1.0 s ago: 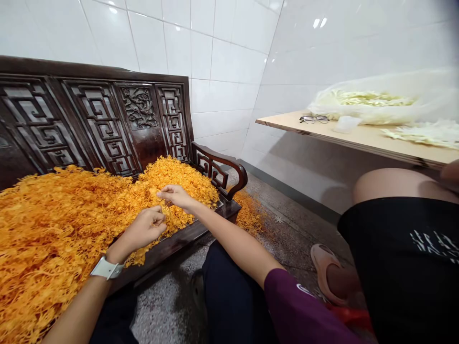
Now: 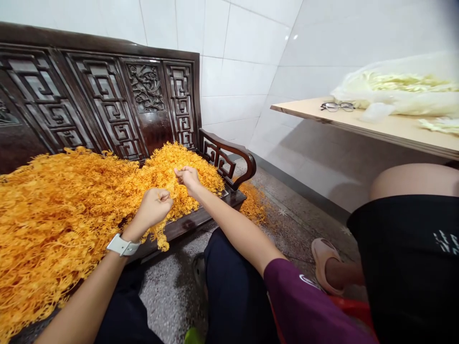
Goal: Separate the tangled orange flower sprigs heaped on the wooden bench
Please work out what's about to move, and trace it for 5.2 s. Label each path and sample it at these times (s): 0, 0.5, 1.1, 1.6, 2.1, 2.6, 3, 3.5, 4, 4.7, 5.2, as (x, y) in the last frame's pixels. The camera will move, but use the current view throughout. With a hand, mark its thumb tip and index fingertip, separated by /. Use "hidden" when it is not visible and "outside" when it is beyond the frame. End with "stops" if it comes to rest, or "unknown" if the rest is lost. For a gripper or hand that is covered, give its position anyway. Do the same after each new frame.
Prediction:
orange flower sprig: (161, 227) (164, 246) (149, 236) (152, 231) (166, 214) (164, 210) (171, 229) (185, 229) (149, 243) (151, 232) (159, 232)
left hand: (169, 200)/(159, 203) (172, 217)/(162, 220) (164, 208)/(155, 211) (165, 201)/(149, 205) (164, 194)/(150, 198) (159, 176)/(149, 185) (178, 189)/(169, 201) (186, 209)/(176, 222) (161, 198)/(153, 210) (153, 187)/(147, 201) (155, 187)/(154, 197)
right hand: (173, 168)/(182, 173) (195, 166)/(199, 172) (185, 144)/(181, 154) (285, 128)/(285, 114) (178, 172)/(172, 179) (183, 168)/(185, 173) (189, 163)/(198, 172) (208, 156)/(211, 167) (212, 204)/(212, 196) (165, 164)/(161, 172) (161, 180)/(164, 179)

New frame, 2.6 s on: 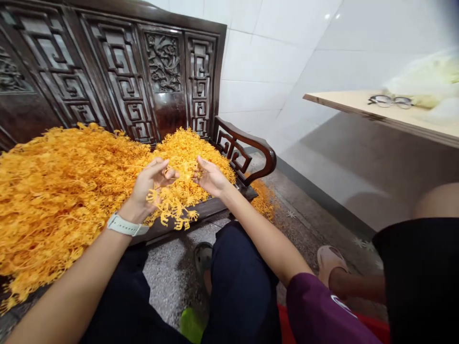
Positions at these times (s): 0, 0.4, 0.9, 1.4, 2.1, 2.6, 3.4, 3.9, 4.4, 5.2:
orange flower sprig: (174, 199) (179, 218) (197, 221) (157, 230) (159, 220) (167, 220) (175, 232) (162, 234) (165, 227) (157, 224)
left hand: (173, 161)/(161, 170) (191, 178)/(181, 189) (199, 201)/(187, 213) (172, 185)/(163, 197) (165, 172)/(157, 186) (166, 173)/(165, 183) (183, 184)/(179, 197) (166, 185)/(166, 198) (165, 184)/(165, 195) (151, 177)/(151, 188)
right hand: (198, 155)/(199, 162) (203, 150)/(212, 162) (224, 146)/(226, 158) (238, 201)/(235, 191) (180, 149)/(174, 157) (174, 166)/(177, 165) (186, 148)/(191, 157) (206, 154)/(205, 165) (181, 165)/(179, 169) (269, 197)/(263, 188)

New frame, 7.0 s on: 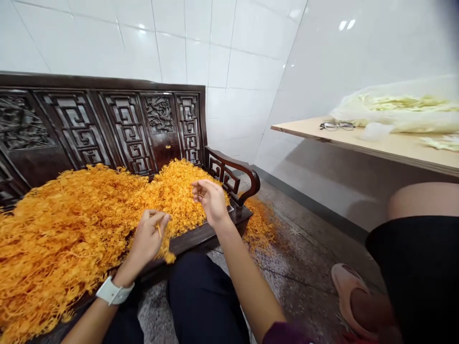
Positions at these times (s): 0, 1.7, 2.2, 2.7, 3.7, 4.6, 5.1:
orange flower sprig: hidden (157, 227) (147, 231) (137, 234) (165, 247) (172, 216) (172, 233)
left hand: (169, 215)/(169, 221) (154, 212)/(152, 213) unknown
right hand: (197, 177)/(192, 181) (170, 233)/(184, 240) unknown

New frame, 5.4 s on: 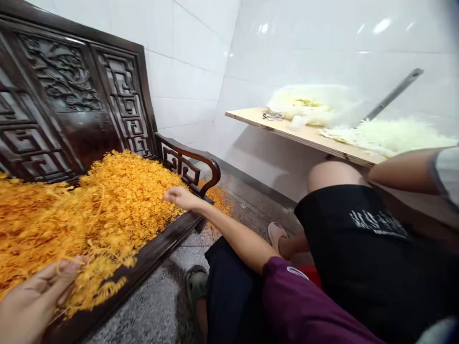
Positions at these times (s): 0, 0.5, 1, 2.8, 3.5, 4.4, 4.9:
orange flower sprig: (101, 273) (62, 281) (102, 275) hidden (101, 284) (85, 287) (107, 280)
right hand: (164, 195)/(165, 198) (140, 197)/(139, 201) (111, 258)/(119, 250) (136, 206)/(133, 208) (114, 262)/(124, 259) (145, 253)/(147, 264) (117, 264)/(121, 253)

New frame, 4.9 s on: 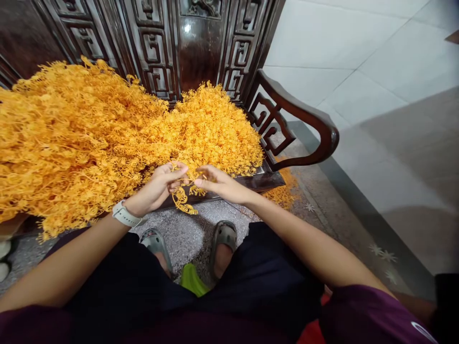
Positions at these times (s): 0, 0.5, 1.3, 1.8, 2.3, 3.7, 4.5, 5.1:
orange flower sprig: (184, 189) (183, 192) (178, 191) (158, 182) (140, 174) (125, 158) (180, 190) (135, 188)
left hand: (189, 168)/(187, 170) (198, 187)/(190, 194) unknown
right hand: (194, 183)/(195, 176) (206, 183)/(213, 185) (207, 209)/(204, 196) (225, 244)/(218, 230) (213, 161)/(204, 157) (238, 258)/(238, 258) (189, 189)/(192, 189) (252, 146)/(245, 157)

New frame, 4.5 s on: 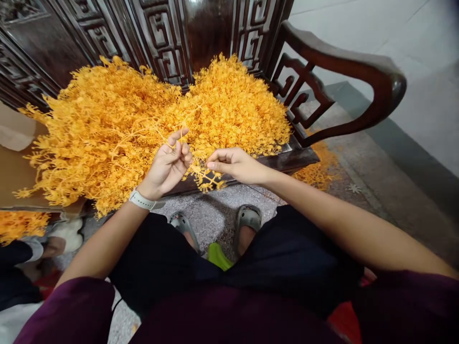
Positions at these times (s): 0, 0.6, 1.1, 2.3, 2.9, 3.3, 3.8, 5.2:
orange flower sprig: (197, 170) (157, 170) (154, 150) (182, 160) (188, 162) (187, 161) (196, 159) (171, 153)
left hand: (187, 144)/(186, 130) (159, 150)/(152, 133) (163, 143)/(158, 131) (174, 149)/(172, 141) (174, 146)/(173, 138) (172, 144)/(173, 139) (190, 149)/(188, 146) (164, 143)/(163, 133)
right hand: (205, 168)/(208, 169) (269, 112)/(263, 127) (254, 116)/(252, 125) (233, 141)/(236, 134) (223, 166)/(222, 165) (218, 184)/(216, 183) (199, 162)/(194, 156) (246, 114)/(228, 126)

